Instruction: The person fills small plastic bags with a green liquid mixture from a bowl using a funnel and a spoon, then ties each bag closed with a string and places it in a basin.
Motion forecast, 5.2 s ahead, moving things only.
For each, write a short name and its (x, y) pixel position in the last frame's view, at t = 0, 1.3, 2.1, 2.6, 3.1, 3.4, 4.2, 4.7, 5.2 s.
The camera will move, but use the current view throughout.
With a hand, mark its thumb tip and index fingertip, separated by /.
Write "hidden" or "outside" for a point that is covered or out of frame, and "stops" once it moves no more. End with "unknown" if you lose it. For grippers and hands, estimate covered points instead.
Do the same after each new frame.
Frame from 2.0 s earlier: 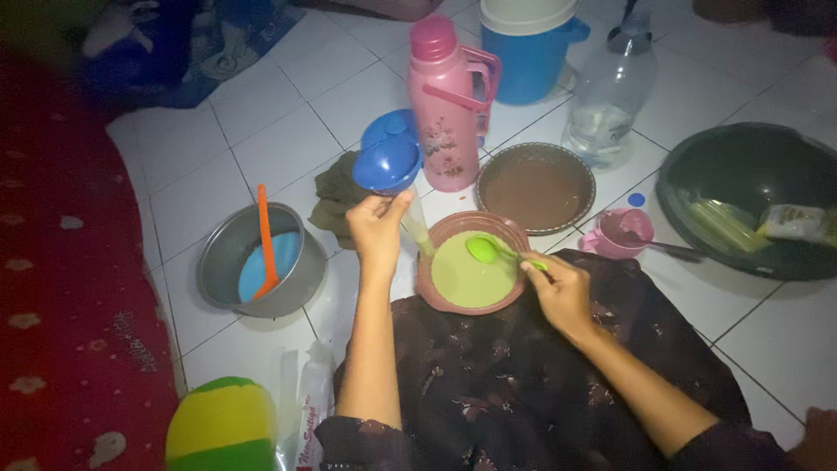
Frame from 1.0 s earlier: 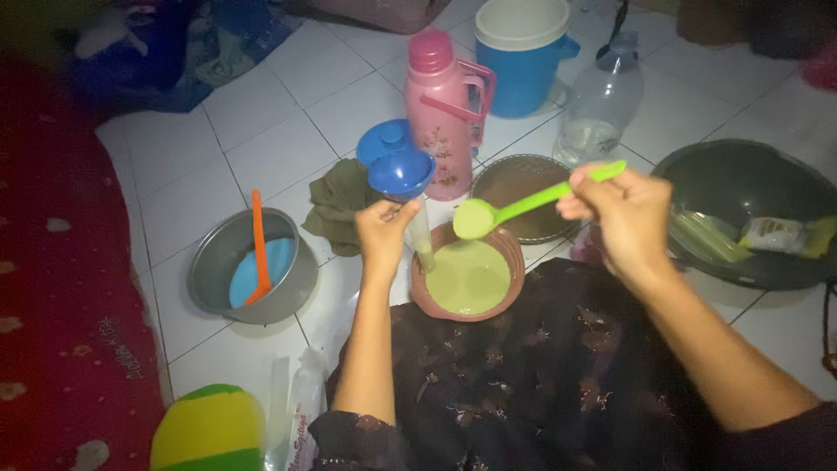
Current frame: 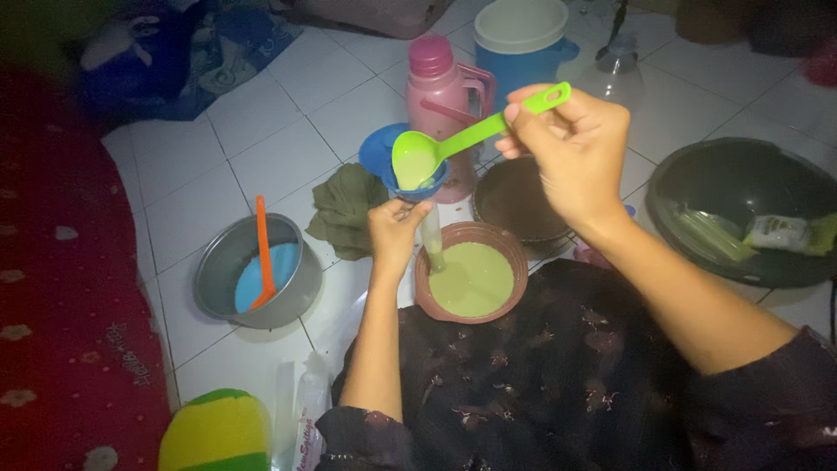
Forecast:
green plastic ladle: (468, 136) (478, 115) (538, 137) (506, 260) (508, 246) (517, 229) (452, 184) (531, 204) (491, 268)
blue plastic funnel: (416, 184) (407, 180) (395, 175) (419, 169) (428, 163) (413, 171) (413, 185) (401, 187) (476, 160)
narrow clear plastic bag: (432, 241) (428, 240) (421, 238) (439, 231) (448, 232) (433, 234) (433, 244) (421, 244) (475, 234)
left hand: (430, 207)/(426, 204) (422, 206)/(419, 204) (413, 204)/(411, 199) (432, 201)/(429, 201) (441, 197)/(439, 195) (429, 203)/(427, 203) (431, 210)/(429, 211) (418, 214)/(413, 223) (475, 200)/(475, 196)
right hand: (515, 110)/(510, 103) (541, 75)/(532, 71) (620, 101)/(610, 97) (531, 261)/(527, 251) (533, 265)/(532, 251) (554, 241)/(555, 224) (487, 228)/(486, 208) (585, 210)/(583, 199) (561, 218)/(595, 171)

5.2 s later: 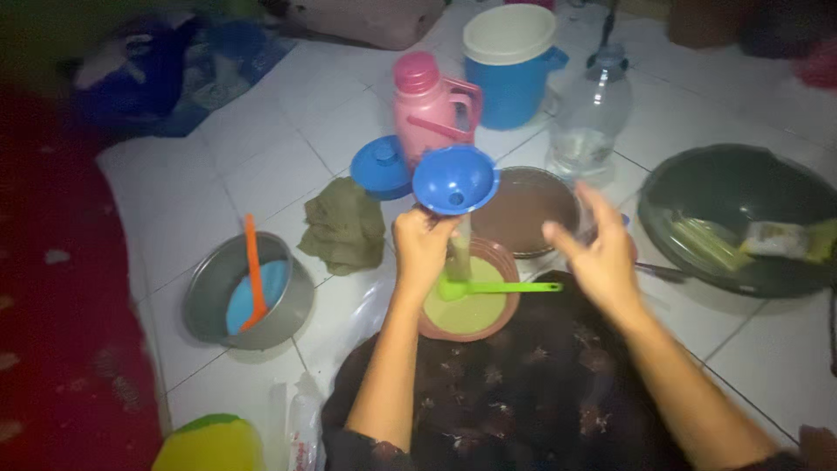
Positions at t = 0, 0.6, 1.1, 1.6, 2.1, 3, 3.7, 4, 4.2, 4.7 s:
blue plastic funnel: (454, 181) (674, 134) (629, 234) (633, 237) stops
narrow clear plastic bag: (459, 253) (580, 222) (569, 227) (530, 208) (464, 229) (468, 239) (459, 222) (464, 242) (454, 238) (463, 235)
left hand: (458, 217)/(458, 214) (581, 190)/(581, 185) (576, 190)/(572, 187) (512, 167)/(518, 150) (461, 193)/(465, 184) (457, 200)/(466, 203) (432, 179)/(442, 176) (431, 189)/(444, 196) (416, 181)/(428, 184) (412, 188)/(427, 189)
right hand: (545, 235)/(578, 185) (658, 166)/(689, 98) (608, 254)/(633, 205) (532, 171)/(532, 166) (450, 190)/(447, 177) (439, 176)/(437, 174) (464, 252)/(485, 240) (493, 256)/(461, 261) (499, 253)/(490, 241) (482, 270)/(491, 254)

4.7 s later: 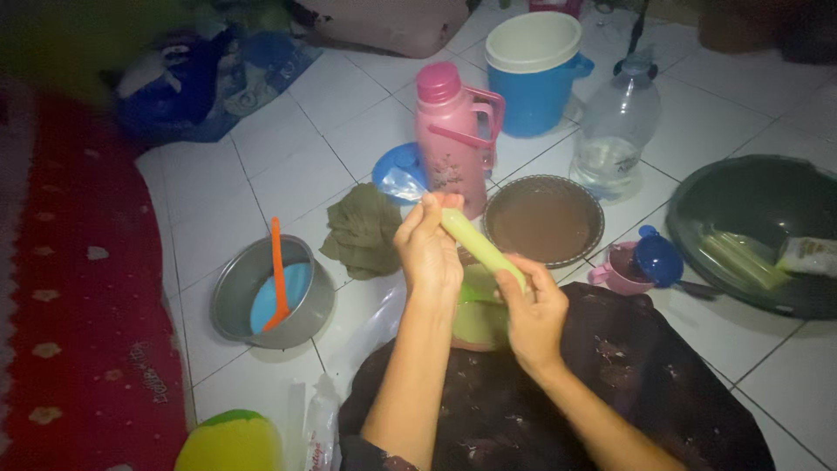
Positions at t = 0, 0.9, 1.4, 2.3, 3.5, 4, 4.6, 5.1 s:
narrow clear plastic bag: (477, 243) (493, 302) (559, 280) (625, 336) (629, 302) (632, 313) (623, 310) (636, 313)
left hand: (427, 196)/(442, 197) (522, 260)/(526, 269) (567, 272)/(567, 268) (637, 297)/(645, 287) (625, 298)/(629, 289) (636, 314)/(640, 312) (609, 291)/(613, 289) (625, 297)/(633, 288)
right hand: (497, 279)/(506, 263) (575, 244)/(550, 236) (614, 268)/(613, 286) (642, 285)/(644, 309) (640, 305)/(645, 298) (643, 316)/(644, 314) (642, 298)/(643, 293) (646, 289)/(653, 283)

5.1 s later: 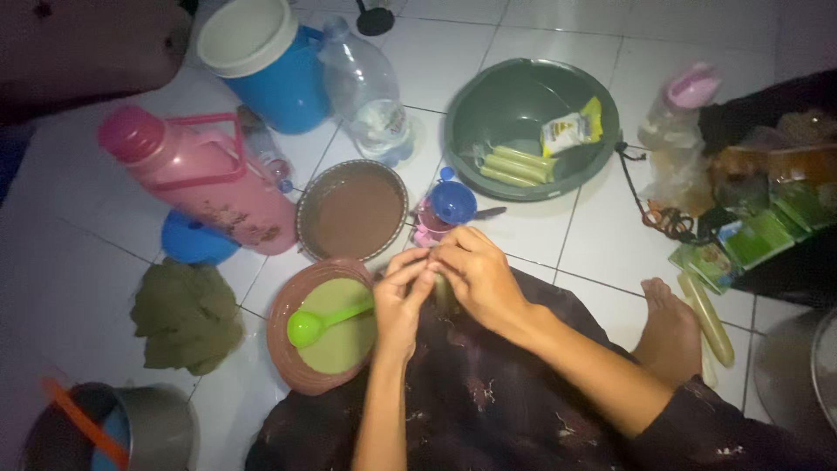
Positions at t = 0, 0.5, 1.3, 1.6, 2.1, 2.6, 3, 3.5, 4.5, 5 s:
narrow clear plastic bag: (442, 288) (430, 266) (451, 242) (491, 145) (459, 185) (447, 225) (440, 222) (531, 147) hidden hidden
narrow clear plastic bag: hidden hidden hidden hidden hidden hidden hidden hidden (256, 396) (194, 419)
left hand: (432, 274)/(436, 261) (439, 276)/(438, 265) (413, 203)/(427, 196) (410, 206)/(423, 199) (411, 204)/(415, 198) (443, 216)/(446, 215) (442, 227)/(441, 220) (381, 234)/(374, 217) (181, 454)/(183, 445) (202, 418)/(219, 407)
right hand: (434, 267)/(436, 260) (435, 262)/(433, 259) (467, 261)/(452, 237) (505, 173)/(511, 142) (481, 202)/(475, 167) (438, 196)/(427, 197) (428, 201)/(424, 204) (522, 125)/(528, 129) (265, 378)/(265, 375) (204, 418)/(196, 412)

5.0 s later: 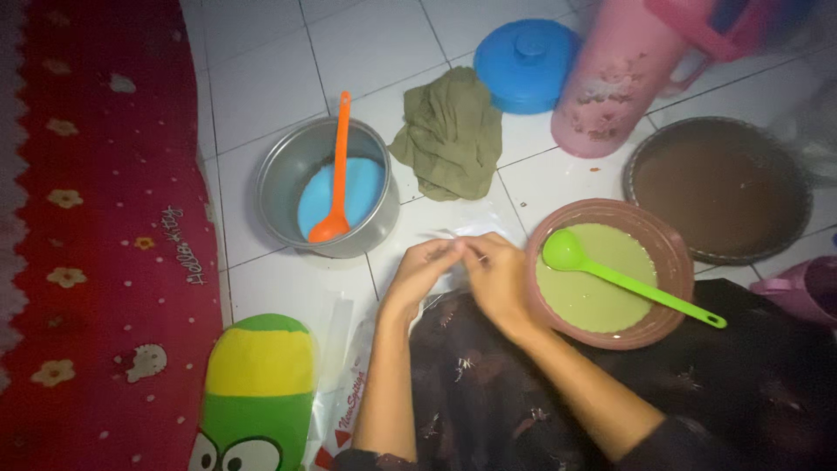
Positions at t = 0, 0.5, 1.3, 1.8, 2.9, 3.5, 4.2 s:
narrow clear plastic bag: (451, 241) (576, 271) outside outside outside (801, 395) (830, 397)
left hand: (459, 247)/(464, 247) (533, 293)/(528, 279) outside outside outside outside outside
right hand: (464, 250)/(460, 239) (624, 269)/(615, 260) outside outside outside outside outside

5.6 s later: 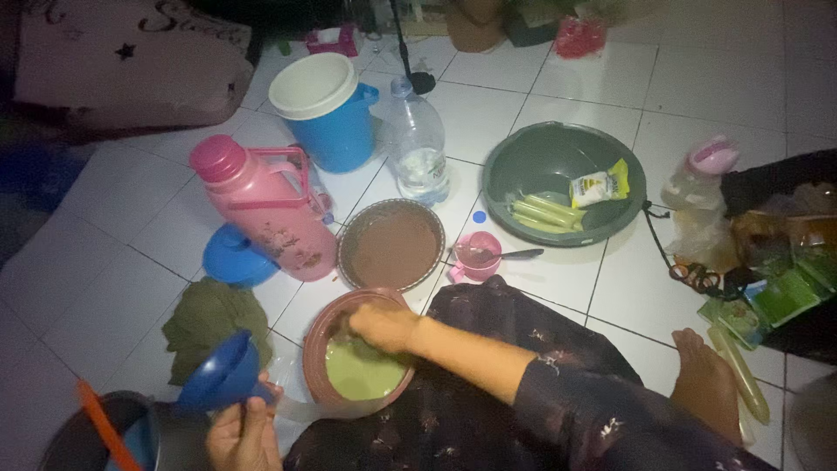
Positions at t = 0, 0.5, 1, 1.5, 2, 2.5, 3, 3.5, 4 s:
green plastic ladle: hidden (371, 337) (384, 316) (402, 323) (378, 289) (319, 281) (268, 297) (340, 238) (376, 326)
blue plastic funnel: (222, 374) (225, 381) (211, 401) (210, 391) (250, 360) (269, 338) (227, 319) (211, 310) (206, 323)
narrow clear plastic bag: (298, 408) (302, 413) (289, 424) (285, 430) (296, 420) (308, 379) (290, 365) (276, 357) (272, 367)
left hand: (255, 399)/(253, 380) (257, 404)/(256, 386) (249, 422)/(253, 406) (251, 409)/(251, 395) (273, 382)/(264, 386) (296, 356)/(287, 361) (263, 332)/(261, 325) (252, 329)/(250, 321) (248, 340)/(244, 331)
right hand: (360, 340)/(350, 336) (361, 349)/(364, 345) (379, 316)/(376, 315) (422, 293)/(420, 300) (399, 249)/(396, 253) (341, 241)/(338, 245) (314, 327)/(304, 308) (399, 231)/(392, 233) (395, 335)/(390, 324)

